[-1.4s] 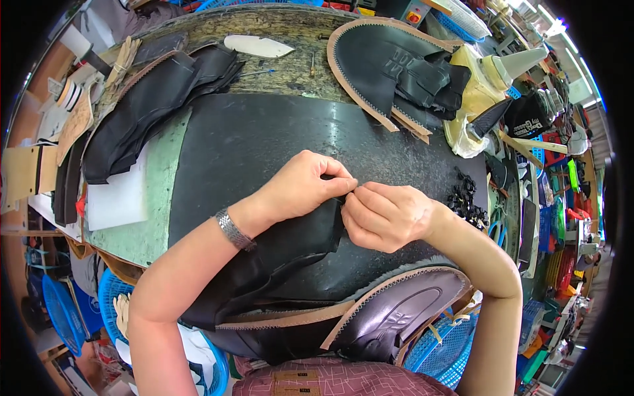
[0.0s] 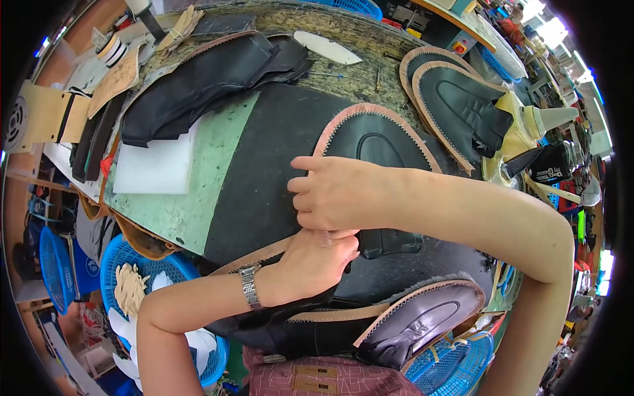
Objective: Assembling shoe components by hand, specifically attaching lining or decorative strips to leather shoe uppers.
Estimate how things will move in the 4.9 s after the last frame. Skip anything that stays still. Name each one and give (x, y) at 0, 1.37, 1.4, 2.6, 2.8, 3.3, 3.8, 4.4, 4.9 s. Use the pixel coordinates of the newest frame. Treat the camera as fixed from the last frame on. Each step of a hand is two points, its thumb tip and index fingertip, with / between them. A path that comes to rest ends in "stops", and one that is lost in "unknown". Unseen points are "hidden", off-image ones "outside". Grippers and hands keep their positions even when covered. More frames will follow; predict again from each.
black leather shoe vamp with tan trim: (381, 158) (399, 174) (401, 173) (414, 178) (416, 175) (407, 176) (407, 176) (410, 183) (400, 187)
black leather side panel with zipper: (253, 312) (298, 282) (297, 281) (294, 272) (301, 266) (306, 267) (305, 272) (301, 275) (297, 285)
left hand: (349, 257)/(341, 255) (363, 206)/(357, 215) (363, 206)/(359, 215) (328, 195)/(327, 198) (334, 192)/(329, 193) (339, 203)/(334, 206) (341, 209)/(332, 211) (347, 206)/(340, 211) (350, 213)/(341, 217)
right hand: (325, 224)/(313, 216) (376, 222)/(367, 204) (379, 221)/(371, 205) (355, 219)/(352, 210) (356, 221)/(353, 210) (348, 229)/(350, 221) (351, 217)/(346, 210) (363, 235)/(361, 221) (368, 242)/(365, 231)

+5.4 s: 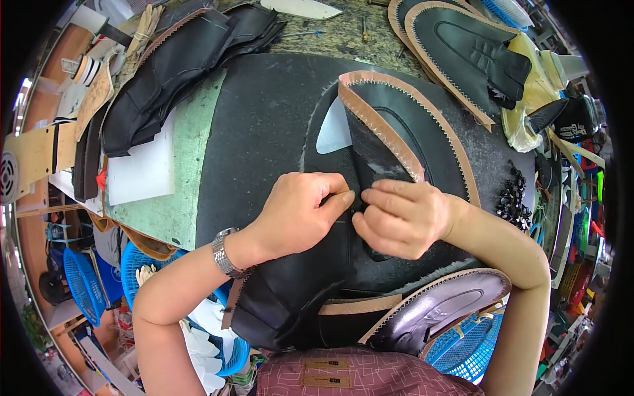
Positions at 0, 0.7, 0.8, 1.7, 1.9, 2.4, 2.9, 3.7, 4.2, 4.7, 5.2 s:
black leather shoe vamp with tan trim: (398, 156) (407, 167) (407, 166) (379, 147) (381, 148) (378, 147) (382, 156) (377, 146) (407, 155) (403, 168) (400, 188)
black leather side panel with zipper: (292, 282) (287, 287) (283, 289) (266, 276) (267, 277) (265, 278) (264, 279) (262, 264) (267, 266) (268, 263) (261, 277)
black-handled glue brush: (547, 114) (547, 114) (547, 114) (547, 114) (547, 114) (547, 114) (547, 114) (547, 114) (547, 114) (539, 121) (531, 127)
left hand: (347, 197)/(338, 202) (350, 194)/(342, 192) (350, 193)/(344, 191) (325, 174)/(324, 168) (327, 176)/(324, 169) (326, 175)/(327, 164) (326, 176)/(329, 166) (339, 119)/(347, 98) (350, 162)/(371, 135) (353, 173)/(380, 144) (364, 196)/(386, 178)
right hand: (370, 221)/(365, 213) (380, 258)/(377, 253) (380, 258)/(381, 253) (352, 224)/(332, 207) (352, 224)/(336, 209) (357, 232)/(349, 217) (347, 238)/(348, 230) (372, 231)/(368, 215) (375, 234)/(367, 216) (557, 107)/(560, 111) (547, 110)/(535, 109)

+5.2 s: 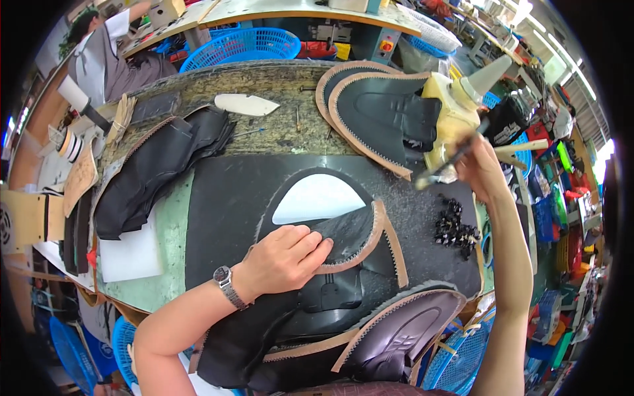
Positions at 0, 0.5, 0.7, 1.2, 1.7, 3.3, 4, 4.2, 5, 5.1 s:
black leather shoe vamp with tan trim: (342, 247) (349, 247) (343, 239) (329, 238) (430, 309) (394, 333) (403, 370) (402, 368) hidden hidden
black leather side panel with zipper: (246, 332) (255, 327) (250, 327) (247, 333) (306, 382) (281, 382) outside outside hidden hidden
stack of assembled black shoe uppers: (376, 345) (376, 345) (376, 345) (376, 345) hidden (352, 343) (358, 356) (354, 351) (245, 10) (244, 3)
black-handled glue brush: (451, 158) (389, 169) (482, 143) (469, 143) stops
left hand: (315, 260)/(328, 242) (316, 247)/(331, 232) (319, 253)/(333, 218) (263, 263)/(241, 232) (344, 333)/(331, 294) (347, 350)/(344, 305) (348, 395)/(349, 348) outside/(359, 357) outside outside
right hand: (460, 138)/(452, 141) (398, 148)/(403, 142) (485, 132)/(483, 138) (418, 187)/(420, 173) (479, 296)/(476, 245) (421, 339)/(408, 314) (450, 364)/(448, 327) (447, 351)/(449, 304) (338, 218)/(339, 198) (340, 220)/(340, 200)

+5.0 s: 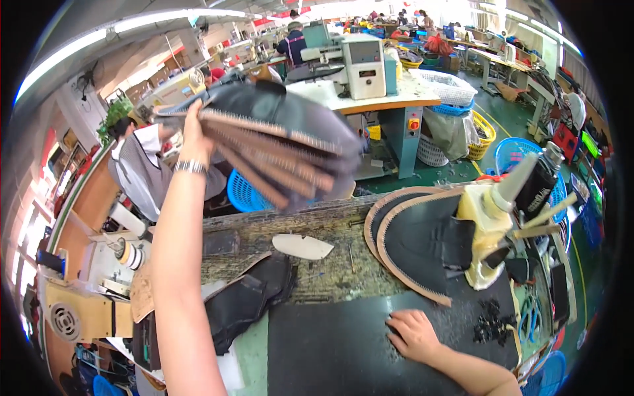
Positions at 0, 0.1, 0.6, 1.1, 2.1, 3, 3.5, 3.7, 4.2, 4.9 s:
stack of assembled black shoe uppers: (277, 139) (273, 123) (289, 176) (289, 176) (289, 176) hidden hidden hidden hidden hidden
black leather side panel with zipper: (238, 302) (238, 302) (238, 302) (240, 326) outside outside outside outside outside outside
left hand: (199, 97)/(211, 98) (206, 94)/(218, 95) (258, 255)/(252, 242) (270, 293)/(258, 271) (402, 352)/(401, 351) (396, 359)/(394, 356) (398, 361)/(397, 360) (398, 360)/(397, 359) (399, 360)/(396, 360) (403, 365)/(398, 365)
right hand: (390, 337)/(389, 323) (391, 339)/(390, 325) (396, 340)/(395, 326) (393, 338)/(392, 327) (481, 322)/(486, 315) (413, 361)/(424, 351) (402, 374)/(412, 355) (398, 371)/(412, 357) (403, 369)/(412, 359) (401, 374)/(412, 367)

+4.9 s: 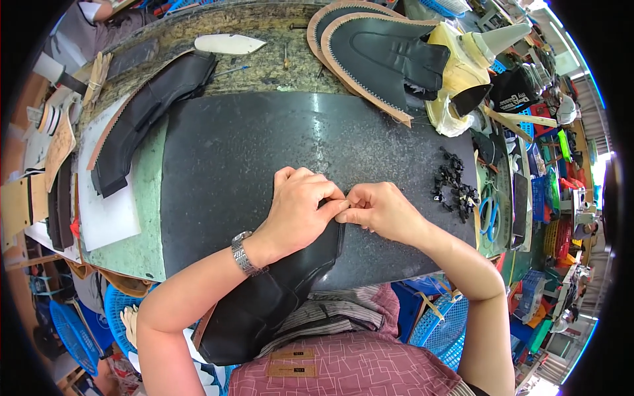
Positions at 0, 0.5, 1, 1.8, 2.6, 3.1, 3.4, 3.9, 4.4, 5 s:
black leather side panel with zipper: (272, 292) (273, 291) (269, 294) (241, 321) (266, 315) (271, 310) (261, 307) (266, 284) (268, 292) (261, 289)
black leather shoe vamp with tan trim: (382, 59) (382, 59) (382, 59) (299, 150) (311, 152) (319, 157) (321, 157) (333, 159) (336, 165) (334, 171)
small black zipper slider: (344, 199) (344, 201) (343, 213) hidden hidden (309, 265) (311, 258) (314, 247) (312, 250) (277, 242)
left hand: (342, 204)/(335, 203) (340, 193)/(333, 196) (342, 204)/(339, 204) (278, 248)/(271, 243) (306, 258)/(310, 251) (302, 256)/(304, 251) (302, 236)/(296, 238) (298, 194)/(289, 175) (285, 216)/(275, 192) (271, 240)/(271, 235)
right hand: (339, 218)/(353, 212) (343, 208)/(351, 213) (380, 124)/(384, 103) (276, 194)/(268, 184) (337, 186)/(295, 186) (310, 210)/(306, 194) (325, 206)/(305, 189) (320, 206)/(310, 189) (298, 209)/(293, 192) (290, 207)/(287, 199)

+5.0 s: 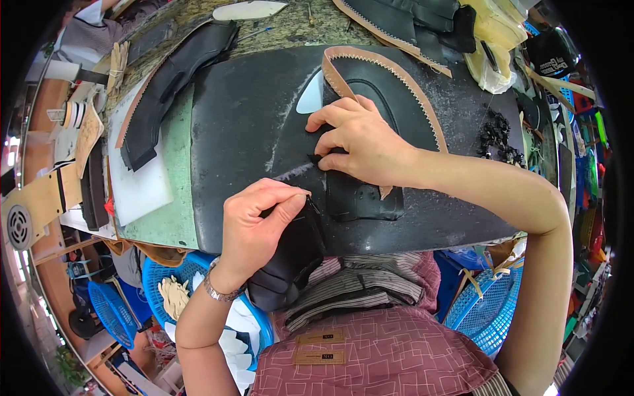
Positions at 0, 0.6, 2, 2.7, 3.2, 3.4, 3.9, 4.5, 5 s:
black leather shoe vamp with tan trim: (371, 124) (370, 123) (370, 126) (367, 133) (374, 132) (369, 128) (368, 128) (366, 129) (344, 141)
small black zipper slider: (311, 201) hidden (327, 195) hidden hidden hidden hidden hidden hidden
left hand: (304, 200)/(305, 194) (309, 190)/(305, 191) (317, 182)/(312, 177) (336, 169)/(331, 167) (304, 173)/(299, 172) (302, 176)/(300, 174) (298, 182)/(297, 177) (317, 185)/(312, 184) (322, 178)/(320, 183)
right hand: (326, 165)/(323, 157) (327, 203)/(334, 194) (342, 175)/(318, 145) (353, 162)/(340, 145) (336, 182)/(335, 169) (339, 194)/(341, 183) (334, 196)/(341, 182) (335, 180)/(338, 176) (352, 204)/(338, 190)

